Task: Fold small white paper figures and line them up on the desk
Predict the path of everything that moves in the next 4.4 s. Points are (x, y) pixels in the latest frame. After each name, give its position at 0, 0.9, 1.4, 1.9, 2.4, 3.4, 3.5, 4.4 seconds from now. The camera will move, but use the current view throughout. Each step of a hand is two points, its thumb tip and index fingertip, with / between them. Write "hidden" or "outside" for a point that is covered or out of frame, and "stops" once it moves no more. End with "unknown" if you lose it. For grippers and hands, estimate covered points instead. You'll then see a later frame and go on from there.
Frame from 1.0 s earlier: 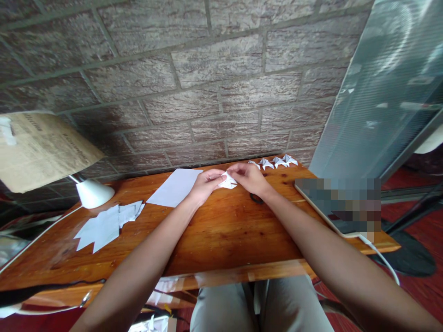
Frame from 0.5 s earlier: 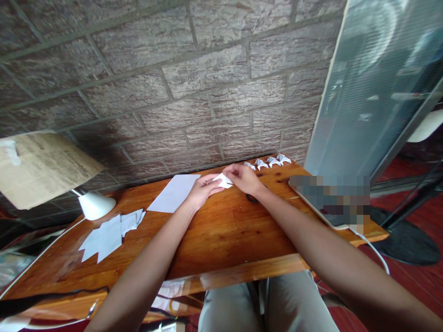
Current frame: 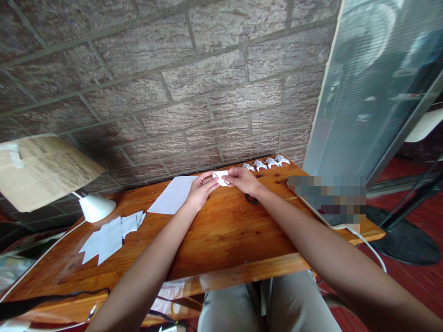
small white folded paper figure: (221, 178) (218, 177) (217, 177) (223, 175) (214, 173) stops
right hand: (222, 178)/(222, 179) (220, 177)/(221, 181) (220, 182)/(221, 185) (229, 173)/(221, 171) (222, 170)/(219, 173) (219, 182)/(215, 180) (220, 181)/(215, 180) (215, 177)/(224, 171)

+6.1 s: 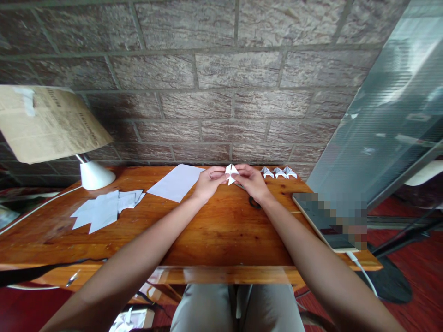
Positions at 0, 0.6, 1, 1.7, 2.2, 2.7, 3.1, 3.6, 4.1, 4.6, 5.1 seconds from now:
small white folded paper figure: (231, 173) (229, 174) (222, 172) (226, 174) (224, 173) (226, 173) (226, 174) (223, 175) (223, 176) (225, 176) (228, 170)
left hand: (231, 175)/(227, 169) (228, 172)/(227, 168) (225, 169)/(222, 164) (229, 172)/(225, 168) (227, 172)/(225, 168) (230, 172)/(225, 165) (229, 173)/(225, 167) (228, 172)/(227, 171) (224, 168)/(224, 170) (229, 174)/(229, 170) (224, 170)/(224, 161)
right hand: (231, 175)/(232, 170) (228, 177)/(229, 164) (230, 181)/(225, 173) (234, 168)/(232, 169) (232, 170)/(231, 171) (232, 169)/(232, 166) (233, 169)/(231, 173) (230, 172)/(228, 179) (229, 172)/(227, 179) (231, 171)/(230, 178) (234, 171)/(232, 169)

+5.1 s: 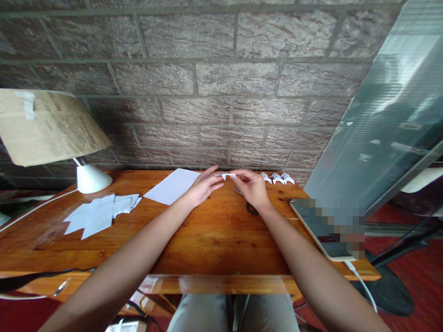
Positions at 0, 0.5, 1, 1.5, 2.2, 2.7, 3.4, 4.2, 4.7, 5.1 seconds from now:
left hand: (222, 175)/(222, 166) (224, 178)/(221, 169) (227, 180)/(224, 177) (217, 172)/(222, 171) (223, 176)/(221, 169) (222, 174)/(222, 169) (224, 175)/(220, 168) (222, 174)/(219, 167) (224, 176)/(220, 168) (226, 178)/(223, 170)
right hand: (232, 177)/(229, 174) (232, 175)/(229, 169) (227, 180)/(228, 178) (232, 178)/(228, 176) (227, 179)/(224, 175) (227, 183)/(220, 180) (226, 179)/(224, 178) (225, 180)/(225, 179) (225, 178)/(224, 180) (225, 182)/(224, 183)

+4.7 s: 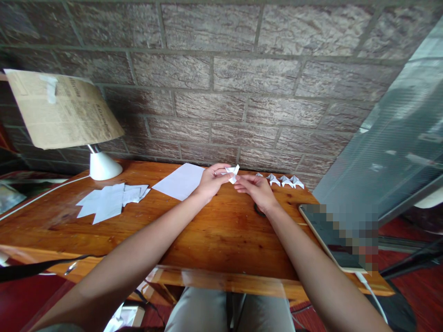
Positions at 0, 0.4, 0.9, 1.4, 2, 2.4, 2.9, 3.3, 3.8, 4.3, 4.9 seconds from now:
left hand: (235, 175)/(231, 167) (237, 178)/(233, 169) (236, 178)/(233, 170) (236, 179)/(233, 171) (235, 176)/(230, 168) (237, 180)/(236, 171) (234, 176)/(232, 172) stops

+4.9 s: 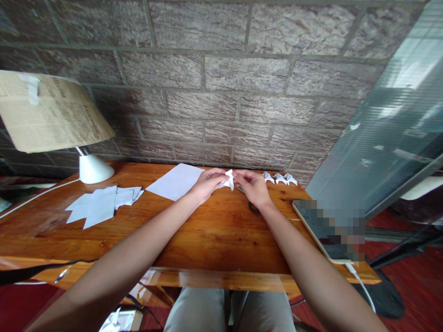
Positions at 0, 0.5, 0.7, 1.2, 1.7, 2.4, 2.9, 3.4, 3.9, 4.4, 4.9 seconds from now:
small white folded paper figure: (229, 179) (228, 180) (227, 179) (226, 180) (225, 181) (227, 178) (224, 173) (225, 170) stops
right hand: (235, 172)/(231, 174) (233, 174)/(229, 173) (232, 174)/(228, 176) (231, 174)/(228, 178) (231, 176)/(228, 179) (232, 177)/(231, 172) (230, 178)/(232, 177) (233, 177)/(232, 177) (230, 177)/(230, 175) (232, 176)/(229, 174) (231, 181)/(223, 177)

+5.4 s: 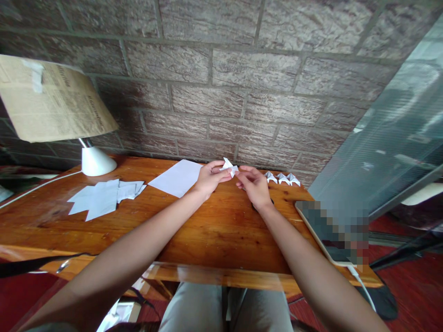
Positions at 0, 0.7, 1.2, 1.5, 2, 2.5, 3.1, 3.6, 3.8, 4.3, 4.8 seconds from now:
small white folded paper figure: (229, 167) (232, 167) (231, 167) (232, 166) (232, 166) (230, 167) (230, 169) (229, 169) (231, 172) (233, 174) (233, 176)
left hand: (234, 170)/(226, 163) (236, 172)/(233, 165) (235, 173)/(232, 165) (235, 170)/(233, 164) (236, 172)/(231, 162) (236, 169)/(233, 167) (236, 170)/(231, 164) (235, 170)/(230, 163) (237, 175)/(234, 167) stops
right hand: (237, 172)/(238, 167) (234, 174)/(234, 170) (237, 175)/(234, 172) (238, 173)/(234, 170) (240, 171)/(238, 168) (237, 170)/(236, 167) (237, 171)/(234, 170) (236, 172)/(234, 170) (236, 174)/(234, 175) (233, 177)/(235, 169) (235, 179)/(235, 174)

